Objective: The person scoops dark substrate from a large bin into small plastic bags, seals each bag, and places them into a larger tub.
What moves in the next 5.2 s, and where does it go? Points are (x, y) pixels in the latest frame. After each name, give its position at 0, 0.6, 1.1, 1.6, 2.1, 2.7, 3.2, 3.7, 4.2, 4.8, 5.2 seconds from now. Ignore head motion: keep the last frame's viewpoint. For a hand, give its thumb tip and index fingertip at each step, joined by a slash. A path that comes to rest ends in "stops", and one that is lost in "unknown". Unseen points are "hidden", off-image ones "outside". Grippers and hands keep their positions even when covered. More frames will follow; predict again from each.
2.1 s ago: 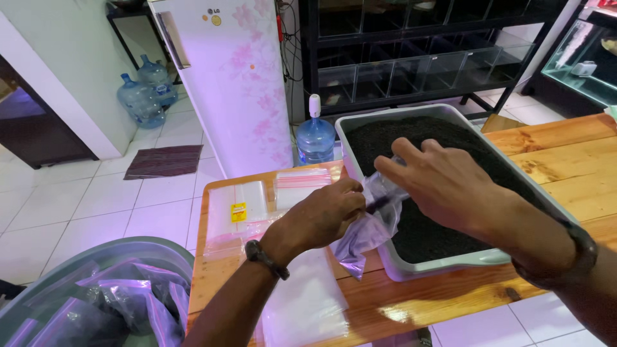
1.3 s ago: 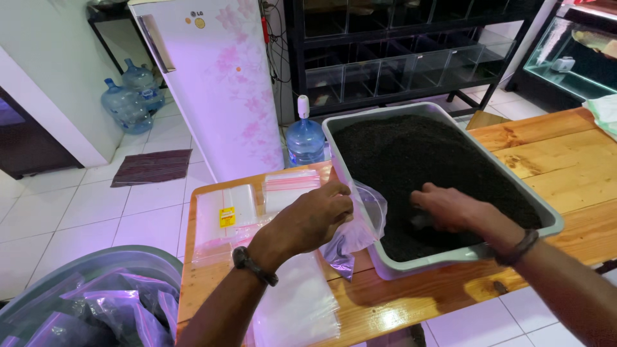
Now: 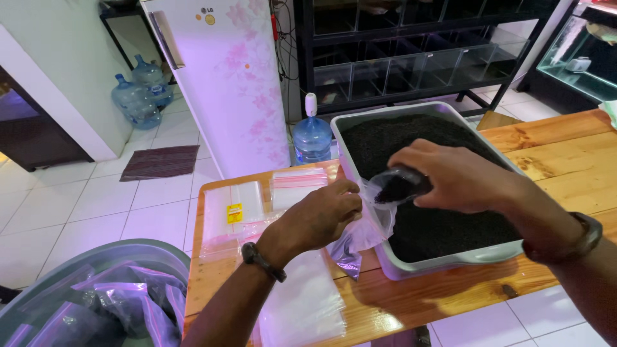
clear plastic scoop: (397, 185) (420, 183) (449, 211) (418, 219) (428, 180) (377, 194) (436, 189) (425, 215) (420, 200) (394, 196) (385, 198)
right hand: (421, 203)/(392, 170) (451, 191)/(422, 162) (462, 216)/(442, 202) (419, 224)/(414, 220) (437, 208)/(422, 175) (406, 185)/(380, 175) (461, 199)/(445, 177) (431, 222)/(423, 214) (426, 224)/(413, 198) (416, 210)/(388, 176) (416, 206)/(383, 181)

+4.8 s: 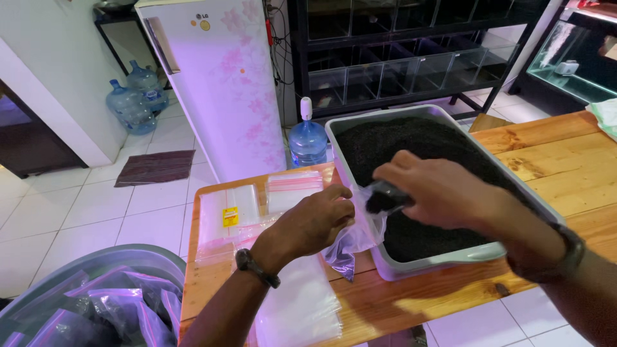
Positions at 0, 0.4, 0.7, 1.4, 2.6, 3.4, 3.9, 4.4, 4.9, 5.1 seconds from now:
clear plastic scoop: (387, 197) (378, 199) (428, 187) (409, 221) (367, 195) (419, 202) (405, 218) (416, 180) (371, 198) (389, 185)
left hand: (346, 223)/(354, 217) (344, 221)/(353, 217) (347, 224)/(347, 222) (346, 225)/(354, 220) (347, 224)/(345, 221) (345, 224)/(353, 220) (344, 226)/(351, 220) (347, 226)/(345, 225) stops
right hand: (408, 210)/(380, 177) (408, 206)/(375, 182) (457, 199)/(434, 173) (416, 232)/(404, 221) (401, 190)/(370, 181) (431, 211)/(417, 196) (410, 231)/(397, 220) (428, 210)/(410, 174) (404, 188)/(376, 181) (418, 201)/(386, 164)

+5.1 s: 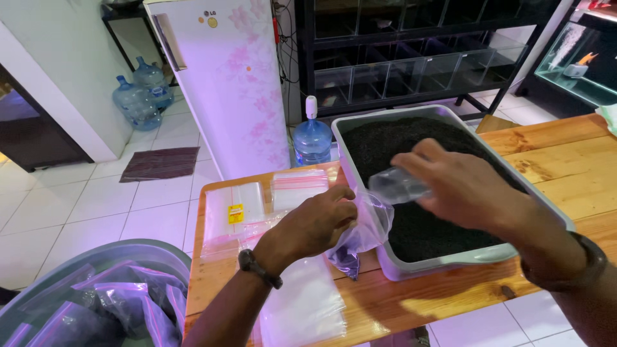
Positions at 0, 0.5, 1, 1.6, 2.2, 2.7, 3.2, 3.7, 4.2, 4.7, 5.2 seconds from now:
clear plastic scoop: (397, 185) (448, 191) (415, 221) (425, 179) (377, 202) (430, 202) (409, 225) (424, 198) (382, 206) (425, 190) (415, 221)
left hand: (351, 224)/(350, 224) (353, 225)/(348, 225) (352, 227)/(359, 222) (355, 227)/(352, 228) (350, 225)/(356, 222) (350, 225)/(356, 221) (351, 227)/(358, 223) (353, 229)/(349, 230) (353, 228)/(356, 227) (353, 229)/(354, 229) (356, 221)/(360, 195)
right hand: (426, 201)/(395, 164) (461, 195)/(446, 182) (417, 230)/(406, 221) (430, 208)/(419, 175) (413, 200)/(375, 178) (455, 211)/(434, 187) (419, 238)/(403, 220) (432, 225)/(419, 193) (411, 199)/(379, 188) (437, 217)/(432, 170) (375, 261)/(380, 233)

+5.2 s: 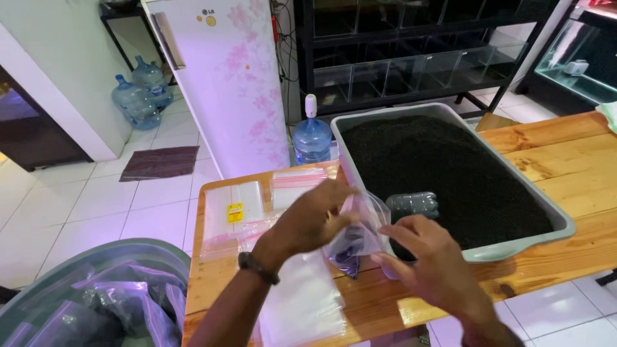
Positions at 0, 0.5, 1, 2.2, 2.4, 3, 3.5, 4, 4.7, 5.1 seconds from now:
clear plastic scoop: (413, 206) (413, 206) (413, 206) (413, 206) (413, 206) (413, 206) (413, 206) (413, 206) (413, 206) (423, 227)
clear zip bag with dark substrate: (358, 234) (352, 234) (323, 227) (281, 239) (285, 238) (285, 240) (281, 249) stops
left hand: (356, 218)/(360, 193) (348, 196)/(351, 198) (290, 192)/(295, 197) (284, 285)/(270, 250) (291, 284)/(272, 251) (283, 281)/(275, 252) (264, 245)/(269, 244) (261, 239)/(264, 234) (259, 241)/(248, 216) (266, 245)/(264, 244)
right hand: (375, 258)/(380, 230) (375, 241)/(377, 240) (370, 195)/(367, 197) (286, 280)/(281, 243) (292, 275)/(287, 241) (296, 278)/(291, 242) (296, 247)/(289, 238) (297, 234)/(299, 242) (424, 230)/(412, 189) (443, 221)/(429, 207)

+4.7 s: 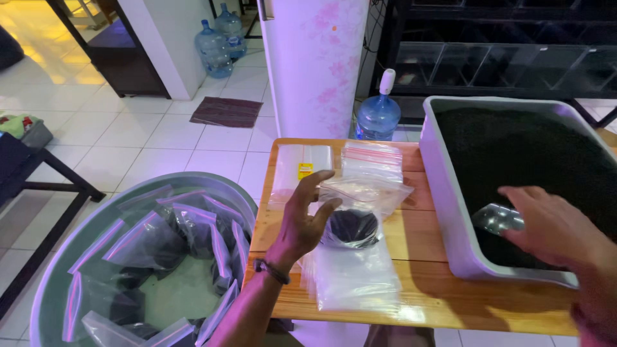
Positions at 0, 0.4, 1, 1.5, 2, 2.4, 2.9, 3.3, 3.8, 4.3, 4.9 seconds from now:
clear plastic scoop: (503, 221) (504, 232) (513, 196) (373, 193) (362, 208) (361, 213) (369, 213) (383, 212) (385, 214) (389, 207) (524, 175)
clear zip bag with dark substrate: (357, 214) (360, 216) (361, 213) (359, 216) (353, 222) (347, 219) (349, 218) (354, 216) (353, 221) (350, 227) (348, 224)
left hand: (337, 201)/(331, 175) (345, 207)/(344, 205) (348, 216)/(353, 215) (351, 217)/(354, 217) (356, 212)/(358, 214) (346, 245)/(331, 192) (351, 246)/(344, 207) (344, 238)/(347, 196) (343, 243)/(339, 209) (336, 253)/(332, 212) (346, 254)/(338, 219)
right hand: (506, 235)/(502, 189) (527, 231)/(512, 214) (518, 218)/(525, 179) (392, 207)/(373, 174) (371, 217)/(349, 192) (388, 215)/(368, 193) (391, 226)/(378, 203) (390, 238)/(382, 203) (386, 243)/(380, 202) (397, 237)/(391, 192) (518, 210)/(533, 155)

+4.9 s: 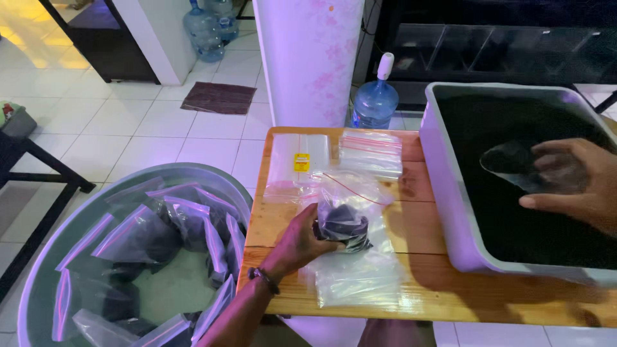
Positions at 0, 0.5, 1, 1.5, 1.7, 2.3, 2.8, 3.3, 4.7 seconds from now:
clear plastic scoop: (530, 168) (548, 190) (520, 216) stops
left hand: (343, 248)/(335, 212) (343, 250)/(332, 207) (345, 253)/(333, 200) (312, 181)/(319, 178) (317, 182)/(323, 180) (320, 180)/(326, 177) (349, 182)/(341, 160) (356, 187)/(349, 162) (363, 183)/(354, 154)
right hand: (521, 203)/(539, 146) (559, 189)/(549, 168) (400, 210)/(402, 192) (380, 178)/(376, 173) (394, 180)/(391, 173) (376, 188)/(382, 160) (375, 185)/(372, 172) (362, 185)/(359, 177) (373, 181)/(371, 174)

